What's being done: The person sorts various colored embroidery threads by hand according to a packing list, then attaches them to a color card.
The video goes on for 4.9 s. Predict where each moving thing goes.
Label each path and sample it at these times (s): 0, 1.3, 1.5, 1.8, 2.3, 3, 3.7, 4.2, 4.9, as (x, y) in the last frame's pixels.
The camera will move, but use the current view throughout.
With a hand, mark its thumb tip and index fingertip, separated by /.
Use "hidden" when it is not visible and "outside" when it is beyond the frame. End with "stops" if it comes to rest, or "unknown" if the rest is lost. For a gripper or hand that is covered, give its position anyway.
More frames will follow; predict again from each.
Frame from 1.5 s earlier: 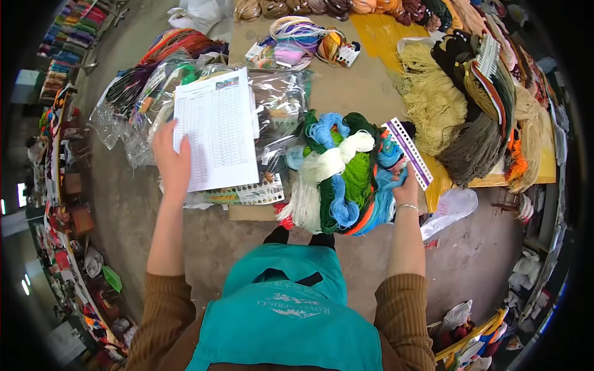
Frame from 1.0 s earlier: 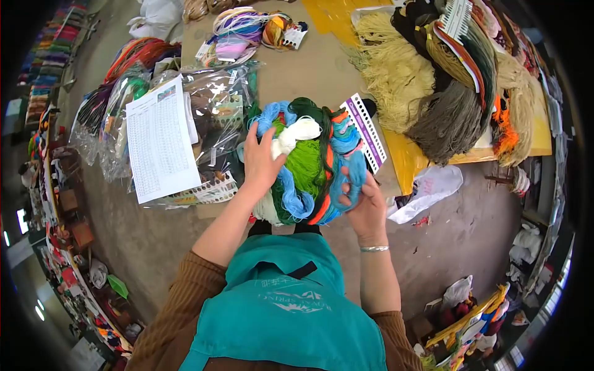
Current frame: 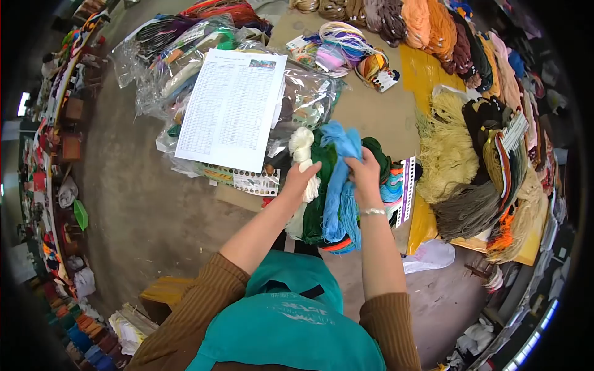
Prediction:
thin turquoise thread skein: (352, 167) (374, 243) (347, 257) (309, 221) (345, 211) (501, 343) (510, 305) (488, 302) (470, 257)
light blue thread skein: (334, 181) (374, 207) (353, 214) (347, 174) (319, 167) (312, 165) (338, 172) (346, 168) (345, 176)
white thread skein: (305, 172) (324, 180) stops
emerald green thread skein: (317, 190) (329, 221) stops
left hand: (315, 162)/(313, 160) (353, 277)/(363, 252) (303, 309)/(310, 296) (275, 240)/(279, 232) (305, 203)/(301, 197) (320, 182)/(315, 168) (342, 219)/(340, 204) (357, 200)/(353, 196) (362, 212)/(357, 198)
right hand: (347, 160)/(351, 150) (367, 264)/(383, 237) (343, 272)/(363, 241) (333, 208)/(342, 193) (370, 209)/(376, 192) unknown

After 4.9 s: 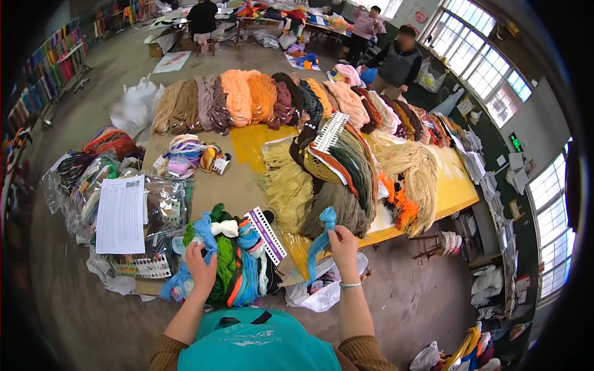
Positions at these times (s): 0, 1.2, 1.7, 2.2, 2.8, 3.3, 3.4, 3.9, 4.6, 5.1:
thin turquoise thread skein: (321, 241) (296, 232) (231, 254) (231, 257) (211, 263) (203, 269) (202, 269) (219, 274) (231, 284) (229, 283)
light blue thread skein: (204, 241) (204, 264) stops
left hand: (212, 256)/(201, 246) (214, 291)/(211, 285) (230, 304)/(234, 294) (195, 299)/(198, 293) (116, 249)/(120, 248) (135, 254)/(142, 256) (131, 257)/(137, 258) (125, 289)/(131, 288) (85, 253)/(79, 252) (81, 250)/(75, 249)
right hand: (331, 232)/(331, 232) (297, 211)/(295, 214) (230, 240)/(226, 240) (241, 221)/(235, 219) (224, 233)/(223, 232) (208, 241)/(208, 241) (208, 240)/(207, 242) (236, 245)/(224, 241) (253, 256)/(242, 251) (252, 254)/(243, 250)

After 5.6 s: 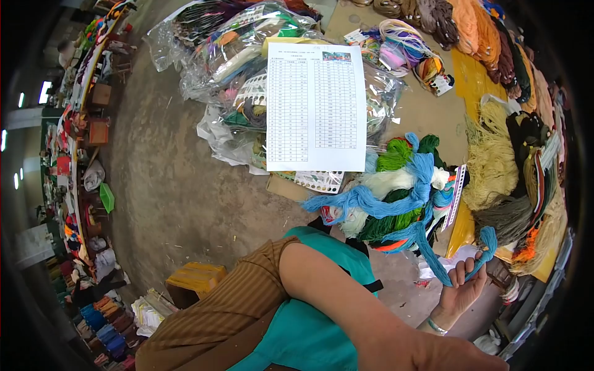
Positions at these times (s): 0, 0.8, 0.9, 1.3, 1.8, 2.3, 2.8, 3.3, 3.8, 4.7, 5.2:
thin turquoise thread skein: (440, 273) (438, 271) (438, 271) (434, 266) (427, 265) (427, 266) (427, 266) (427, 266) (427, 265) (426, 281) (457, 311)
light blue thread skein: (390, 205) (390, 205) (390, 205) (390, 205) (390, 205) (390, 205) (390, 205) (390, 205) (390, 205) (412, 195) (410, 181)
white thread skein: (387, 182) (387, 182) (387, 182) (387, 182) (387, 182) (387, 182) (387, 182) (387, 182) (387, 182) (387, 182) (432, 177)
lime green thread skein: (394, 157) (394, 157) (394, 157) (394, 157) (394, 157) (394, 157) (394, 157) (394, 157) (394, 157) (394, 157) (402, 205)
right hand: (484, 265)/(478, 253) (480, 260)/(474, 249) (479, 260)/(474, 246) (477, 258)/(470, 248) (468, 250)/(461, 239) unknown

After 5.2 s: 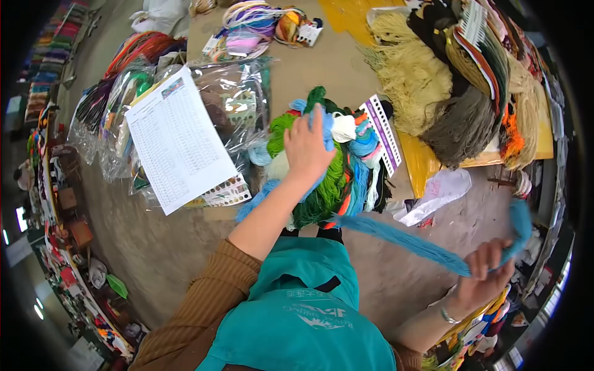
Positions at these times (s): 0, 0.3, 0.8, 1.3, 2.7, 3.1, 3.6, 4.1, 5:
purple and white color card with threads: (381, 135) (381, 135) (381, 135) (381, 135) (381, 135) (381, 135) (381, 135) (381, 135) (414, 193)
thin turquoise thread skein: (445, 258) (452, 194) (407, 155) stops
light blue thread skein: (314, 148) (303, 158) (282, 170) (277, 172) (272, 157) (299, 153) (319, 167) (284, 158) (276, 178)
light blue thread skein: (298, 106) (298, 106) (298, 106) (298, 106) (359, 221) (454, 263) (473, 296) (409, 140) (399, 131)
white thread skein: (338, 130) (307, 133) (266, 152) (266, 150) (255, 137) (268, 116) (268, 180) stops
lime green thread skein: (320, 176) (322, 171) (306, 173) (307, 169) (312, 174) (329, 178) stops
dark olive green thread skein: hidden hidden (334, 115) (327, 118) (296, 131) (314, 116) stops
left hand: (331, 145)/(315, 106) (308, 143)/(292, 117) (284, 152)/(263, 136) (276, 153)/(261, 139) (294, 146)/(264, 138) (313, 144)/(280, 126) (311, 146)/(294, 122) (268, 129)/(260, 124) (393, 209)/(387, 212)
right hand: (512, 256)/(507, 240) (491, 167)/(484, 159) (331, 147)/(330, 130) (338, 133)/(336, 118) (358, 233)/(357, 208) (455, 289)/(445, 270) (511, 310)/(516, 298) (413, 144)/(417, 135) (429, 194)/(425, 188)

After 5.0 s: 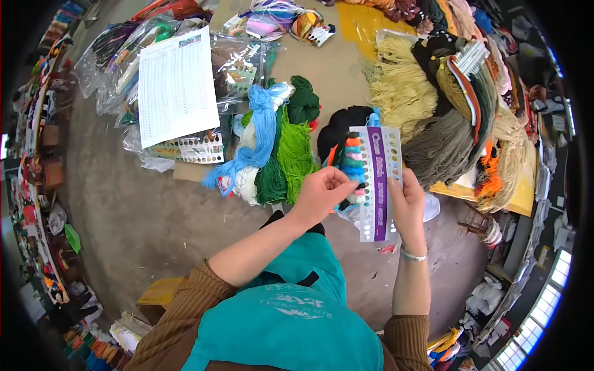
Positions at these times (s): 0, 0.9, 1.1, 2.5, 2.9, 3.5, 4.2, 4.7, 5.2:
purple and white color card with threads: (378, 184) (536, 209) (520, 225) (297, 177) (301, 180) (249, 181) (286, 144) (288, 146) (277, 125)
left hand: (353, 185)/(347, 188) (421, 323)/(448, 260) (438, 336)/(466, 261) (264, 198)/(263, 199) (263, 196)/(262, 193) (188, 252)/(180, 255) (262, 148)/(262, 149) (260, 149)/(261, 152) (266, 149)/(263, 152)

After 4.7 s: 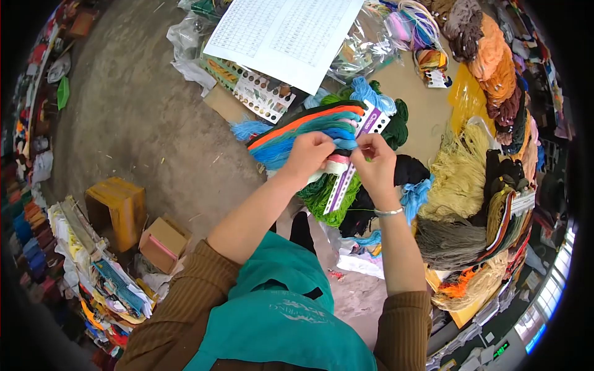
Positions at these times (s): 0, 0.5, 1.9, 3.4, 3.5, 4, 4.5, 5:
purple and white color card with threads: (353, 160) (363, 136) (343, 171) (199, 180) (198, 204) (312, 160) (305, 148) (307, 148)
left hand: (334, 148)/(333, 151) (348, 159)/(342, 158) (330, 152)/(335, 150) (189, 217)/(193, 209) (201, 208)/(208, 195) (292, 160)/(295, 157) (287, 154)/(293, 146) (284, 152)/(289, 147)
right hand: (355, 151)/(359, 143) (358, 158)/(362, 150) (374, 156)/(376, 146) (227, 298)/(216, 287) (232, 317)/(218, 308) (303, 184)/(301, 174) (310, 168)/(300, 154) (303, 200)/(298, 187)

